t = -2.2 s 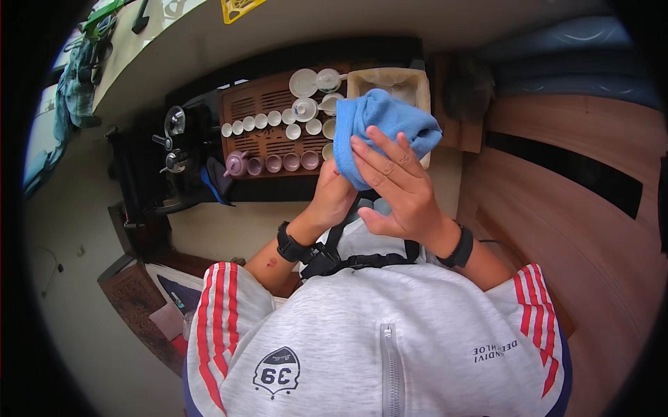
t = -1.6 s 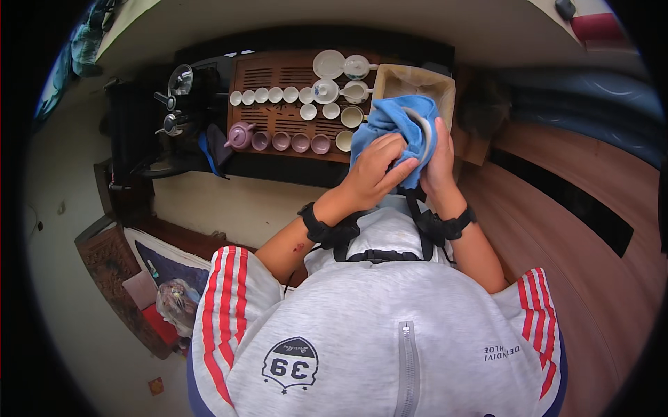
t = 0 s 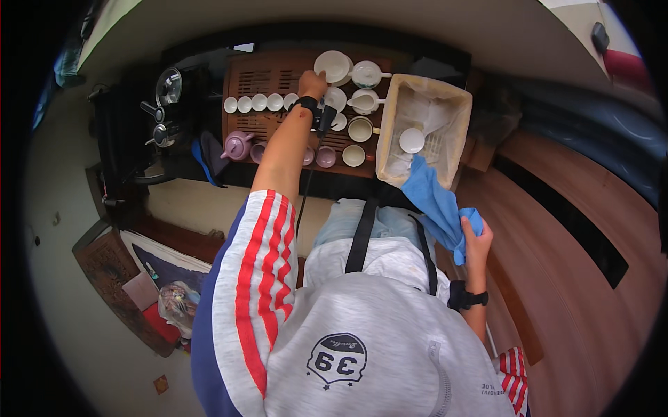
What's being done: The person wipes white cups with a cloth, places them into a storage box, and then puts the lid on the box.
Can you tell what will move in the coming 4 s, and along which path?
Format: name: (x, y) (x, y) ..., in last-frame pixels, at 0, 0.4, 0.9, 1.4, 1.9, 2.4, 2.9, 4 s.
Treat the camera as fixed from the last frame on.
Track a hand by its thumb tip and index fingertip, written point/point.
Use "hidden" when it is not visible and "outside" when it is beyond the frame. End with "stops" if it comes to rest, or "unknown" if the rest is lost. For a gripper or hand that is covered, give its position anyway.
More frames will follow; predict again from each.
light blue cloth: (438, 206) (435, 204) (450, 215) (455, 208) (418, 175) (437, 193) (458, 179) (468, 177)
white porcelain lid: (412, 140) (412, 140) (415, 142) (418, 145) hidden hidden hidden (496, 199)
left hand: (323, 71)/(318, 80) (324, 69)/(311, 70) (408, 136)/(412, 129) (410, 140)/(409, 136) (434, 183)/(446, 164) (428, 191)/(428, 175) (464, 206)/(473, 179) (458, 226)/(468, 228)
right hand: (462, 217)/(463, 218) (456, 215)/(459, 215) (480, 235)/(479, 225) (496, 218)/(483, 204) (420, 209)/(437, 177) (472, 175)/(466, 172) (469, 188)/(470, 177) (504, 161)/(481, 151)

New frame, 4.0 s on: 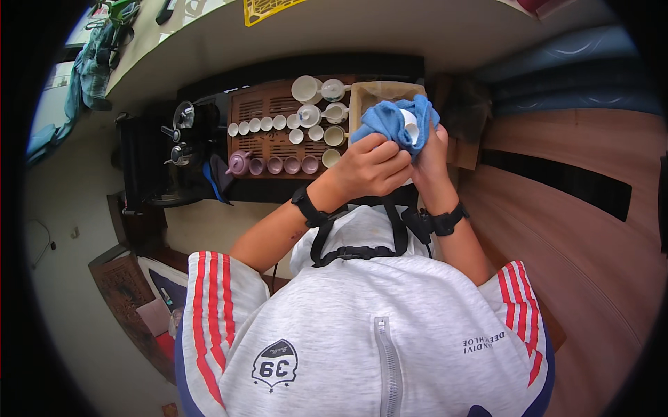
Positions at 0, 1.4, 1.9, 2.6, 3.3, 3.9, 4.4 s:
light blue cloth: (392, 123) (415, 110) (406, 106) (398, 105) (379, 116) (395, 105) (403, 101)
white porcelain lid: (409, 125) (405, 103) (388, 103) (389, 112) (389, 122) (362, 130) (376, 112)
left hand: (396, 168)/(402, 164) (390, 134)/(371, 130) (384, 125)/(378, 113) (383, 122)/(380, 117) (395, 139)/(391, 135) (363, 121)/(364, 117) (384, 137)/(373, 107)
right hand: (427, 106)/(407, 106) (418, 125)/(416, 115) (396, 131)/(394, 118) (402, 110)/(374, 105) (413, 111)/(377, 119) (374, 144)/(376, 102) (416, 108)/(401, 98)

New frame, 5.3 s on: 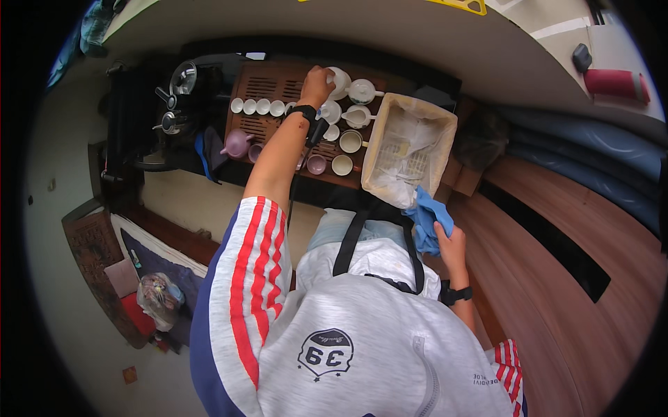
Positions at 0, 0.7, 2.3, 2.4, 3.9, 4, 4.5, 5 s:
light blue cloth: (429, 219) (423, 212) hidden hidden (468, 187) (468, 186) (427, 177) (432, 188)
yellow basket with plastic liner: (409, 149) (409, 149) (487, 245) (487, 246) (428, 123) (426, 117) (423, 98) (423, 101)
left hand: (331, 85)/(332, 74) (329, 87)/(331, 78) (444, 226)/(448, 226) (445, 228)/(450, 228) (391, 127)/(390, 119) (389, 126)/(389, 118) (383, 109)/(377, 91) (379, 160)/(386, 134)
right hand: (435, 222)/(438, 228) (425, 215)/(431, 222) (479, 231)/(483, 229) (479, 234)/(484, 232) (481, 193)/(480, 190) (473, 197)/(473, 191) (432, 166)/(440, 151) (432, 178)/(431, 178)

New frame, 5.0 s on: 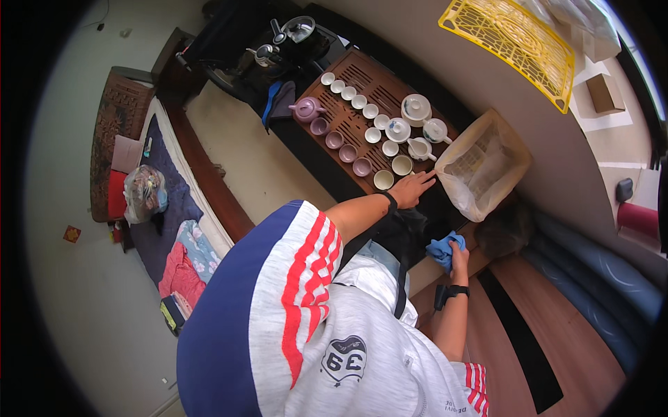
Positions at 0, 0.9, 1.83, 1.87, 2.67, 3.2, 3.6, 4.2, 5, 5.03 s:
light blue cloth: (444, 250) (426, 231) hidden hidden hidden hidden (422, 237) (422, 237) (391, 311) (393, 313)
dark storage box with yellow-green lining: (173, 314) (173, 314) (173, 314) (173, 314) (179, 318) (164, 261) (193, 205) (312, 244) (421, 225) (425, 226)
left hand: (416, 198)/(436, 179) (344, 207)/(346, 201) (251, 254)/(254, 258) (251, 262)/(255, 267) (189, 327)/(191, 324) (179, 292)/(179, 284) (181, 241)/(184, 221) (264, 246)/(283, 225) (384, 232)/(389, 219) (388, 231)/(393, 220)
right hand: (451, 239)/(449, 239) (438, 220)/(436, 220) (300, 159)/(304, 160) (294, 160)/(298, 161) (199, 236)/(203, 234) (156, 262)/(162, 246) (197, 225)/(213, 200) (381, 251)/(403, 244) (386, 314)/(394, 317) (387, 317)/(396, 320)

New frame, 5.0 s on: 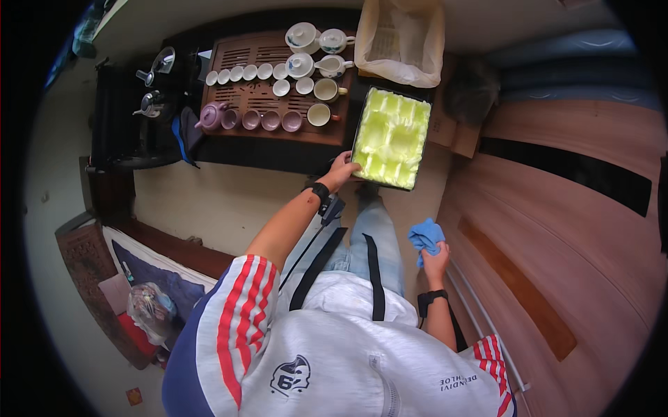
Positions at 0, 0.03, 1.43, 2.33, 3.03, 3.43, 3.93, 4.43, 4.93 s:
light blue cloth: (426, 237) (429, 237) (165, 143) stops
small white cup with blue pattern: (281, 88) (281, 88) (281, 88) (285, 98) (339, 108) (385, 90) stops
left hand: (361, 168)/(358, 155) (364, 164)/(362, 153) (186, 121)/(177, 125) (284, 112)/(282, 105) (343, 125)/(351, 107) (381, 110)/(389, 92) (386, 111)/(391, 96) (385, 114)/(388, 101) (387, 114)/(387, 101)
right hand: (425, 245)/(436, 242) (428, 247)/(439, 244) (244, 153)/(249, 152) (323, 163)/(325, 162) (342, 127)/(344, 122) (383, 107)/(384, 107) (386, 109)/(386, 111) (388, 110)/(391, 111) (392, 111)/(397, 111)

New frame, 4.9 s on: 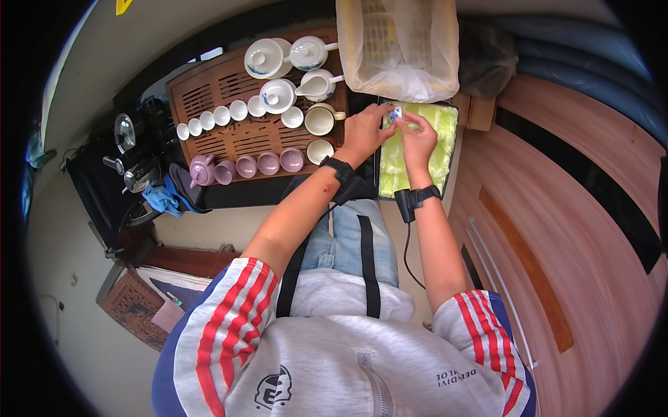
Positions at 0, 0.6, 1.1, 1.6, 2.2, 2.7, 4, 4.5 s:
small white cup with blue pattern: (395, 115) (364, 126) (364, 126) (364, 126) (364, 126) (364, 126) (364, 126) hidden
small white cup with blue pattern: (238, 109) (238, 109) (250, 106) (330, 145) (387, 118) stops
small white cup with blue pattern: (257, 105) (257, 105) (257, 105) (257, 105) (257, 105) (257, 105) (273, 143) (382, 130)
left hand: (398, 125)/(395, 108) (284, 148)/(277, 140) (250, 115)/(250, 94) (335, 158)/(331, 112) (388, 129)/(387, 109) (383, 130)/(384, 113) (278, 153)/(273, 124) (382, 147)/(376, 118)
right hand: (402, 118)/(407, 114) (414, 119)/(414, 119) (391, 130)/(391, 123) (339, 160)/(338, 150) (385, 124)/(384, 120) (384, 127)/(385, 124) (282, 154)/(281, 143) (387, 144)/(385, 135)

